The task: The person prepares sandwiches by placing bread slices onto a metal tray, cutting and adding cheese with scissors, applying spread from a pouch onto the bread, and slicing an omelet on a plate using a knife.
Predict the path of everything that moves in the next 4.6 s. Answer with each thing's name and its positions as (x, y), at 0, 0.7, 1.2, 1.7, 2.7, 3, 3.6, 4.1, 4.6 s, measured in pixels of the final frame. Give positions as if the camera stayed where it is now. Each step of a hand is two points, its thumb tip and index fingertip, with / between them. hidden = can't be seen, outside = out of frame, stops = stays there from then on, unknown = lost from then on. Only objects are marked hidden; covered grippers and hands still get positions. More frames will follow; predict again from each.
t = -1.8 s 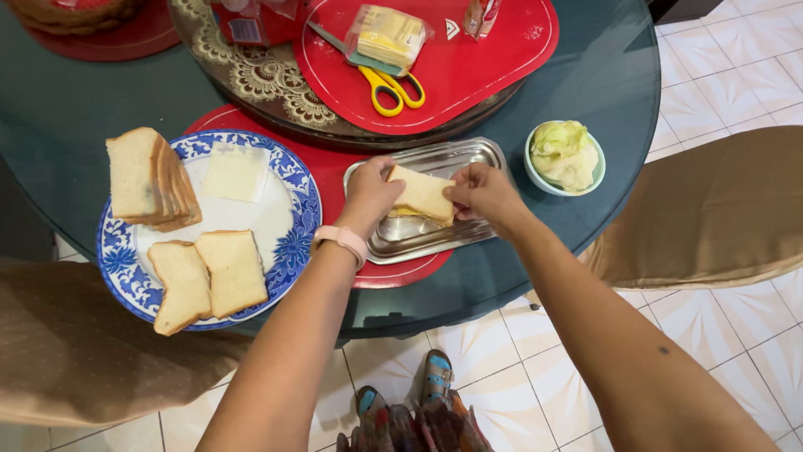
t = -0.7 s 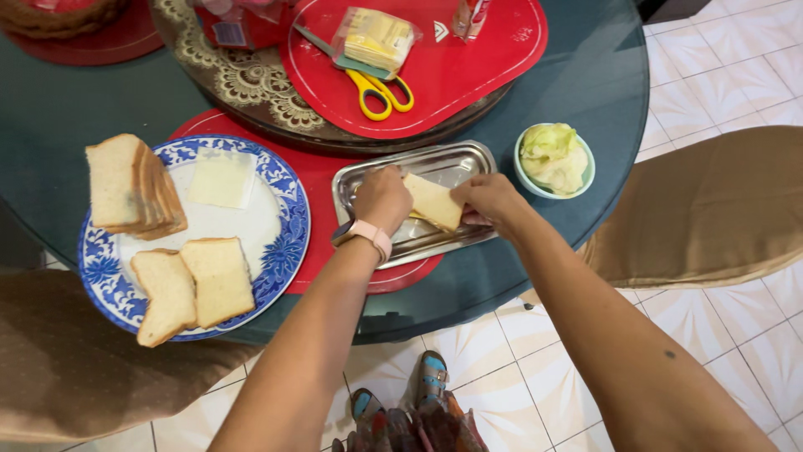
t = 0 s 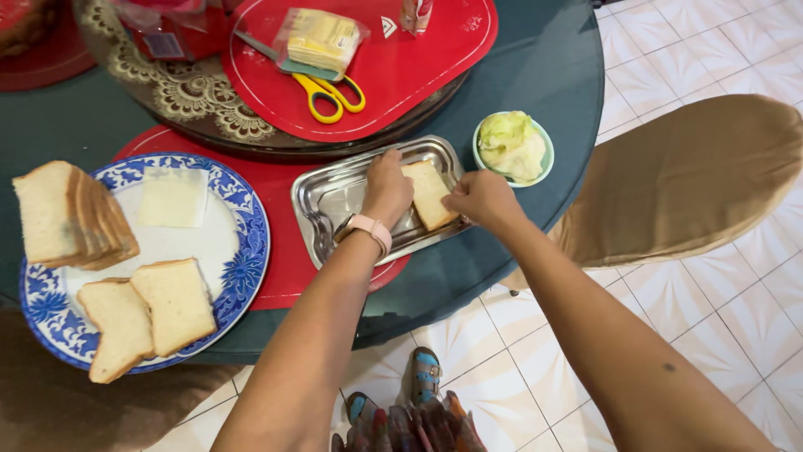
half sandwich of white bread: (176, 304) (176, 304) (188, 317) (191, 311) (348, 226) (339, 205) stops
left hand: (408, 179)/(400, 156) (285, 187)/(291, 191) (146, 293)/(158, 284) (157, 281)/(165, 264) (324, 196)/(324, 188) (318, 159)/(312, 165) (303, 59)/(287, 30) (296, 54)/(284, 5) (304, 42)/(299, 55)
right hand: (447, 201)/(461, 201) (319, 203)/(326, 200) (189, 302)/(207, 296) (178, 289)/(196, 280) (349, 207)/(366, 209) (350, 140)/(368, 148) (330, 62)/(333, 32) (328, 51)/(334, 37) (323, 50)/(330, 36)

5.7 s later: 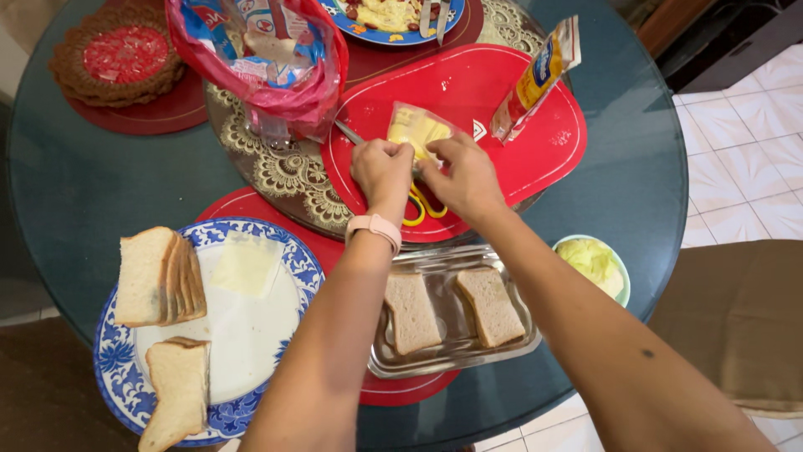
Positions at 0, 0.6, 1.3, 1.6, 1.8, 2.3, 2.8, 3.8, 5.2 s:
half sandwich of white bread: (489, 306) (489, 306) (502, 322) (498, 322) (499, 324) (490, 321) (491, 323) (500, 316) (499, 328)
half sandwich of white bread: (412, 313) (412, 313) (412, 313) (412, 313) (412, 313) (412, 313) (412, 313) (412, 313) (397, 341)
plastic pack of cheese slices: (418, 133) (419, 150) stops
small cut piece of cheese: hidden hidden hidden hidden hidden (495, 298) (499, 301) (517, 279) (405, 322)
left hand: (407, 145)/(399, 157) (474, 255)/(471, 257) (514, 295)/(480, 291) (508, 297)/(477, 313) (503, 291)/(478, 310) (477, 291)/(469, 303) (474, 289)/(468, 305) (478, 290)/(462, 269) (385, 334)/(378, 343)
right hand: (425, 164)/(433, 149) (508, 283)/(508, 271) (518, 307)/(509, 301) (514, 314)/(505, 304) (505, 322)/(506, 303) (500, 323)/(512, 302) (514, 314)/(515, 302) (529, 290)/(532, 282) (400, 351)/(414, 335)

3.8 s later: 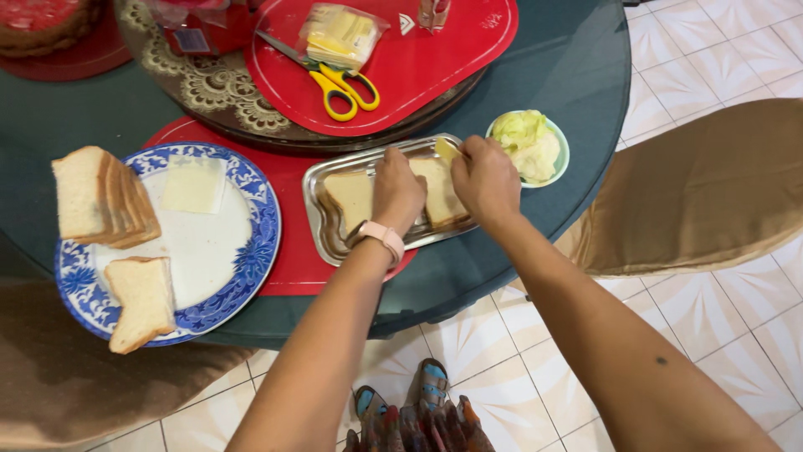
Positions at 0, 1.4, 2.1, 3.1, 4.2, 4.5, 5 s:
half sandwich of white bread: (350, 201) (345, 229) (358, 224) (369, 216) (410, 203) (403, 200) (403, 200)
small cut piece of cheese: (448, 152) (349, 209) hidden hidden hidden hidden hidden
left hand: (419, 176)/(402, 158) (326, 215)/(322, 226) (354, 215)/(341, 224) (342, 218)/(328, 197) (378, 189)/(363, 175) (355, 144)/(351, 159) (316, 60)/(316, 56)
right hand: (459, 160)/(463, 153) (347, 236)/(361, 222) (369, 205)/(375, 206) (382, 203)/(388, 202) (433, 179)/(445, 149) (401, 132)/(416, 136) (343, 58)/(350, 27)

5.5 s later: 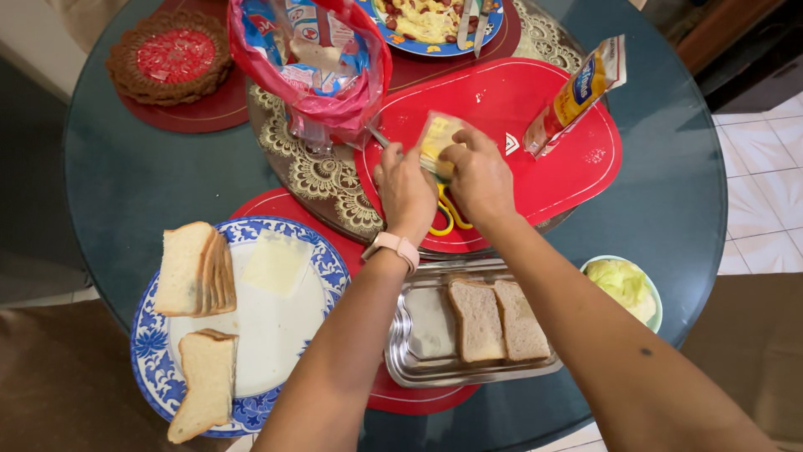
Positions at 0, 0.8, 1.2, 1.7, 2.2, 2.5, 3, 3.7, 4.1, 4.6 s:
plastic pack of cheese slices: (440, 143) (449, 137) (447, 134) (446, 134) (445, 137) (446, 140) (451, 143) (455, 179) stops
square yellow cheese slice: hidden hidden hidden hidden hidden (432, 160) (417, 181) (477, 276) (503, 315) (512, 324)
left hand: (423, 173)/(418, 151) (431, 151)/(429, 149) (433, 150)/(427, 158) (436, 149)/(428, 159) (436, 155)/(428, 165) (432, 153)/(424, 169) (404, 172)/(397, 186) (459, 272)/(455, 263) (491, 314)/(479, 299) (374, 308)/(372, 307)
right hand: (457, 168)/(445, 156) (453, 164)/(447, 140) (443, 163)/(441, 152) (450, 172)/(446, 146) (455, 173)/(447, 150) (458, 174)/(451, 167) (455, 179)/(451, 168) (496, 273)/(500, 265) (524, 319)/(539, 305) (412, 320)/(420, 316)

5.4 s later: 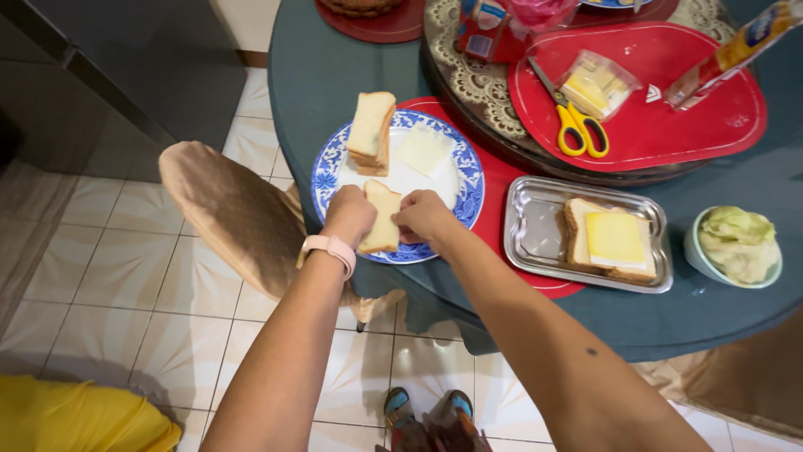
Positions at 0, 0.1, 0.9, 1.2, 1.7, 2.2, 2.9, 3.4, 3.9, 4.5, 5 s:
half sandwich of white bread: (381, 217) (397, 215) (533, 228) (531, 222) stops
red plastic bread bag: (508, 25) (508, 25) (508, 25) (508, 25) outside (504, 20) (508, 38) (512, 39) (511, 32) (502, 28) (510, 45)
pair of whole white bread slices: hidden hidden hidden hidden hidden hidden hidden hidden hidden outside (491, 2)
left hand: (366, 206)/(366, 201) (383, 205)/(384, 201) (527, 212)/(528, 204) (530, 196)/(520, 178) (496, 64)/(480, 59) (470, 46)/(466, 38) (473, 36)/(469, 35) (463, 43)/(468, 44) (488, 39)/(461, 6) (473, 42)/(458, 39) (451, 11)/(489, 61)
right hand: (393, 218)/(399, 213) (408, 212)/(416, 208) (550, 222)/(551, 221) (549, 187)/(553, 189) (560, 14)/(550, 6) (503, 12)/(497, 5) (501, 36)/(493, 36) (498, 36)/(499, 42) (506, 26)/(504, 26) outside (498, 25)/(513, 13)

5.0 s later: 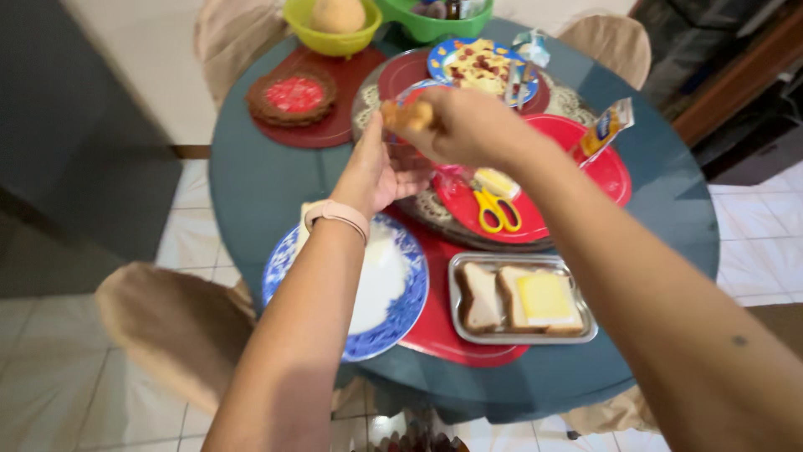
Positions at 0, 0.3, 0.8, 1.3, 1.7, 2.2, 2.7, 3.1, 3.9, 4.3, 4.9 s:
pair of whole white bread slices: (406, 118) (366, 208) (372, 257) (367, 262) (365, 264) (356, 277) (332, 271) (332, 271) (361, 283) (357, 287) (359, 279)
yellow-handled scissors: (492, 206) (492, 206) (492, 206) (492, 206) (492, 206) (495, 190) (480, 192) (472, 213) (434, 321) (437, 367) (425, 365)
left hand: (378, 115)/(417, 153) (331, 170)/(359, 174) (332, 220)/(349, 217) (357, 282)/(337, 237) (349, 274)/(337, 252) (336, 275)/(327, 274) (414, 220)/(403, 225) (430, 208)/(427, 213) (332, 298)/(323, 298) (348, 307)/(329, 303) (355, 294)/(347, 281)
right hand: (416, 133)/(428, 122) (403, 240)/(386, 200) (400, 246)/(388, 237) (393, 273)/(387, 238) (388, 269)/(380, 244) (460, 206)/(465, 204) (482, 205)/(498, 200) (479, 227)/(491, 233) (434, 343)/(454, 363) (439, 385)/(458, 414) (430, 375)/(439, 418)

